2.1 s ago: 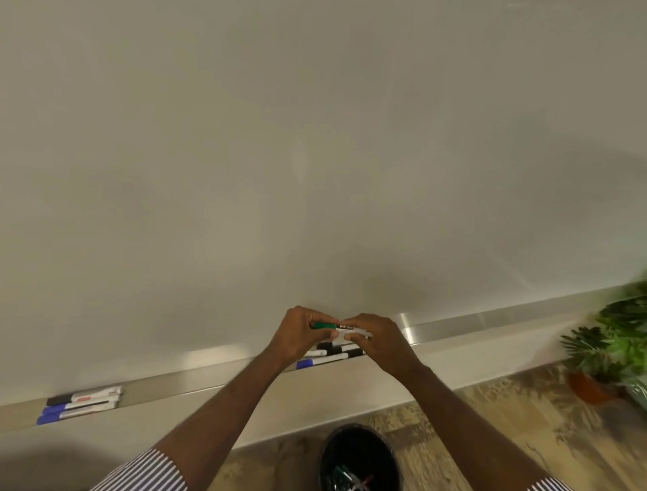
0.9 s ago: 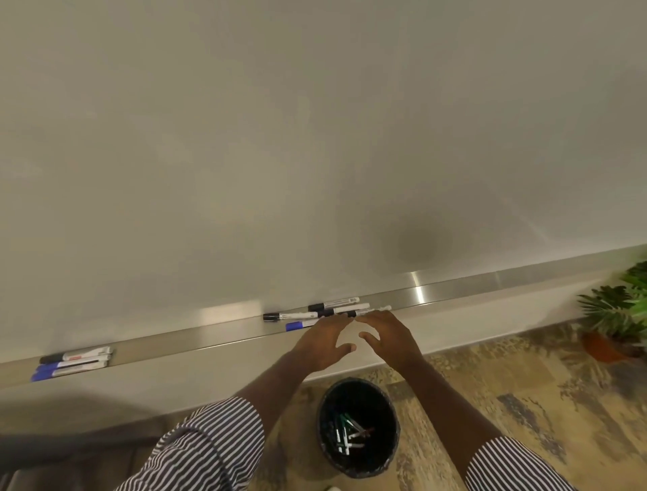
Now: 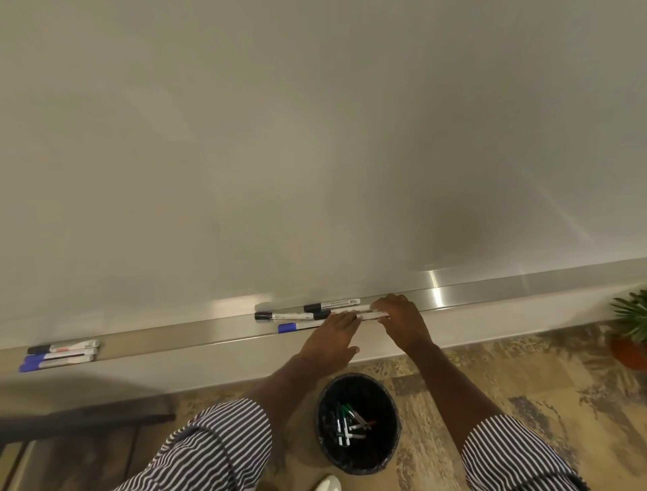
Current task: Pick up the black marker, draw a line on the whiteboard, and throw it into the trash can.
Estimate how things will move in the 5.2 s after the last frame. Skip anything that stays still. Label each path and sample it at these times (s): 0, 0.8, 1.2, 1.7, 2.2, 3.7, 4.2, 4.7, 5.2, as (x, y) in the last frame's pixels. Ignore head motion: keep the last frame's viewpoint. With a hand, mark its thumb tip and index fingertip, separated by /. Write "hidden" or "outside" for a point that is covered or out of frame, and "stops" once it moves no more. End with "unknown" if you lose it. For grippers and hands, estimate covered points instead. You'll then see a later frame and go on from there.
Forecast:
black marker with white barrel: (368, 316) (332, 278) (259, 232) outside outside hidden hidden hidden hidden
left hand: (360, 343)/(360, 310) (316, 287)/(316, 275) (235, 244)/(230, 233) outside outside unknown
right hand: (380, 320)/(373, 310) (350, 269)/(349, 268) (273, 210)/(274, 209) outside outside unknown

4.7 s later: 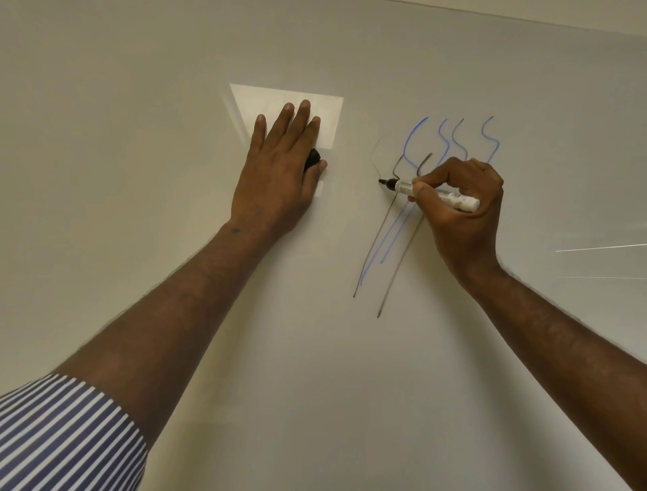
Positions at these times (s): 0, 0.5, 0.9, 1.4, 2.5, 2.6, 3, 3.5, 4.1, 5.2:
black marker with white barrel: (431, 193) (371, 305) (454, 127) (432, 176) (420, 361) (441, 362) (503, 390) (562, 458) outside outside
black marker cap: (312, 158) (311, 161) (311, 162) (309, 162) (287, 204) (282, 214) (312, 318) (386, 455) outside hidden
left hand: (317, 156)/(309, 115) (318, 157)/(310, 116) (316, 158)/(310, 117) (316, 158)/(310, 118) (303, 198)/(304, 187) (298, 209)/(301, 198) (333, 310)/(339, 295) (402, 441)/(419, 420) outside/(441, 445) outside
right hand: (421, 183)/(425, 194) (354, 295)/(359, 300) (444, 113)/(443, 125) (423, 164)/(424, 179) (394, 344)/(399, 348) (415, 347)/(420, 351) (480, 374)/(475, 379) (543, 443)/(535, 442) outside outside

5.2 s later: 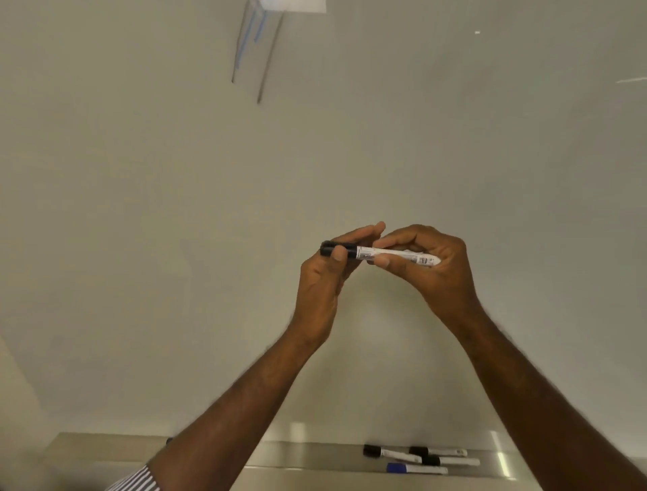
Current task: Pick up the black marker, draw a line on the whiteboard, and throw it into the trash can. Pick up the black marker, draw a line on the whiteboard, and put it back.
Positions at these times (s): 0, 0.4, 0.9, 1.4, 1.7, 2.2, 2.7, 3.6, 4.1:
black marker with white barrel: (381, 255) (399, 327) (417, 407) outside outside hidden hidden hidden hidden
black marker with white barrel: (392, 455) (392, 455) (392, 455) (392, 455) (392, 455) (392, 455) (392, 455) (386, 448) (377, 435)
left hand: (342, 239)/(366, 231) (375, 330)/(377, 313) (405, 413)/(407, 397) outside outside outside (414, 479)/(402, 454) (385, 468)/(383, 443) (367, 439)/(367, 425)
right hand: (374, 255)/(378, 241) (396, 327)/(395, 315) (418, 414)/(416, 403) outside outside outside (413, 473)/(409, 458) (411, 486)/(398, 460) (389, 432)/(382, 429)

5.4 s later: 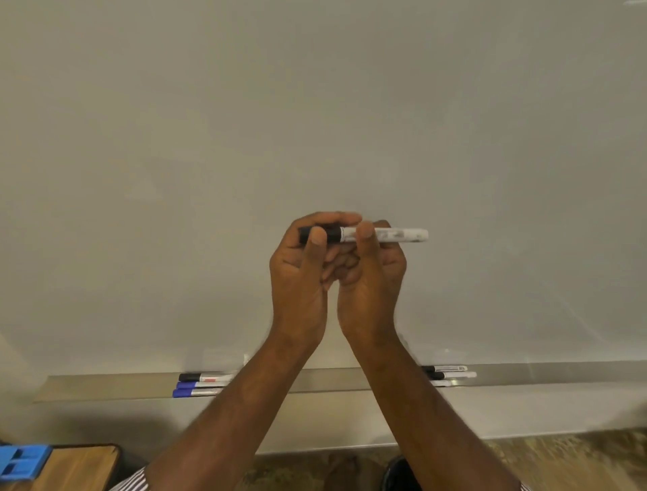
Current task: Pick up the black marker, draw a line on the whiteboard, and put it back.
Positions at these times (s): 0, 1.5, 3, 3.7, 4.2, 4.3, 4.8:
black marker with white barrel: (364, 235) outside outside hidden outside outside outside
left hand: (319, 224)/(338, 215) outside unknown
right hand: (367, 225)/(351, 228) outside outside unknown

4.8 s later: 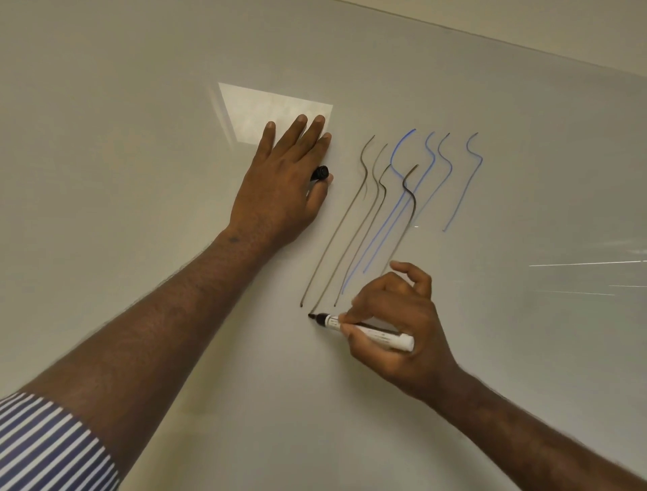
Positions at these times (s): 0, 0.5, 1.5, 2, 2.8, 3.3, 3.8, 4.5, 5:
black marker with white barrel: (363, 331) (451, 322) (472, 449) (479, 455) outside outside outside outside outside
black marker cap: (319, 174) (316, 192) (383, 427) hidden hidden hidden hidden hidden hidden
left hand: (325, 171)/(322, 129) (336, 188)/(320, 160) (394, 404)/(392, 358) (439, 420)/(458, 392) outside outside outside outside outside
right hand: (345, 321)/(347, 322) (438, 326)/(439, 316) (480, 460)/(483, 437) (486, 459)/(478, 435) outside outside outside outside outside

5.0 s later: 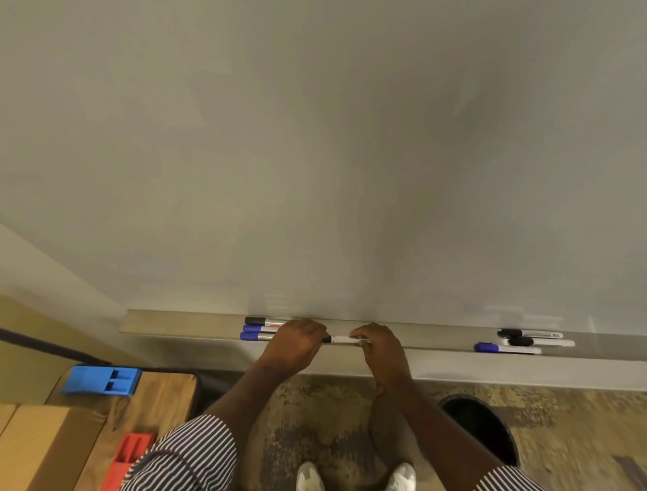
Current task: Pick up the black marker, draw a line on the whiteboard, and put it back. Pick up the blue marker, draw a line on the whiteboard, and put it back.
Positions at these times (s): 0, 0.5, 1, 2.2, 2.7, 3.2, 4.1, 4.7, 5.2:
black marker with white barrel: (342, 340) (336, 341) (335, 342) (359, 343) (359, 343) (359, 343) (359, 343) hidden hidden
blue-capped marker: (508, 349) (508, 349) (508, 349) (508, 349) (502, 348) (512, 335) (477, 238) (404, 248) (410, 256)
left hand: (322, 344)/(324, 337) (313, 344)/(321, 338) (319, 346)/(327, 335) (496, 361)/(498, 329) (484, 353)/(484, 343) (493, 322)/(486, 327) (415, 234)/(414, 208) (366, 247)/(372, 226) (358, 247)/(383, 233)
right hand: (362, 340)/(352, 336) (362, 343)/(350, 337) (355, 351)/(348, 338) (510, 367)/(503, 345) (510, 350)/(497, 343) (512, 331)/(509, 323) (486, 230)/(452, 221) (379, 247)/(378, 233) (404, 251)/(389, 238)

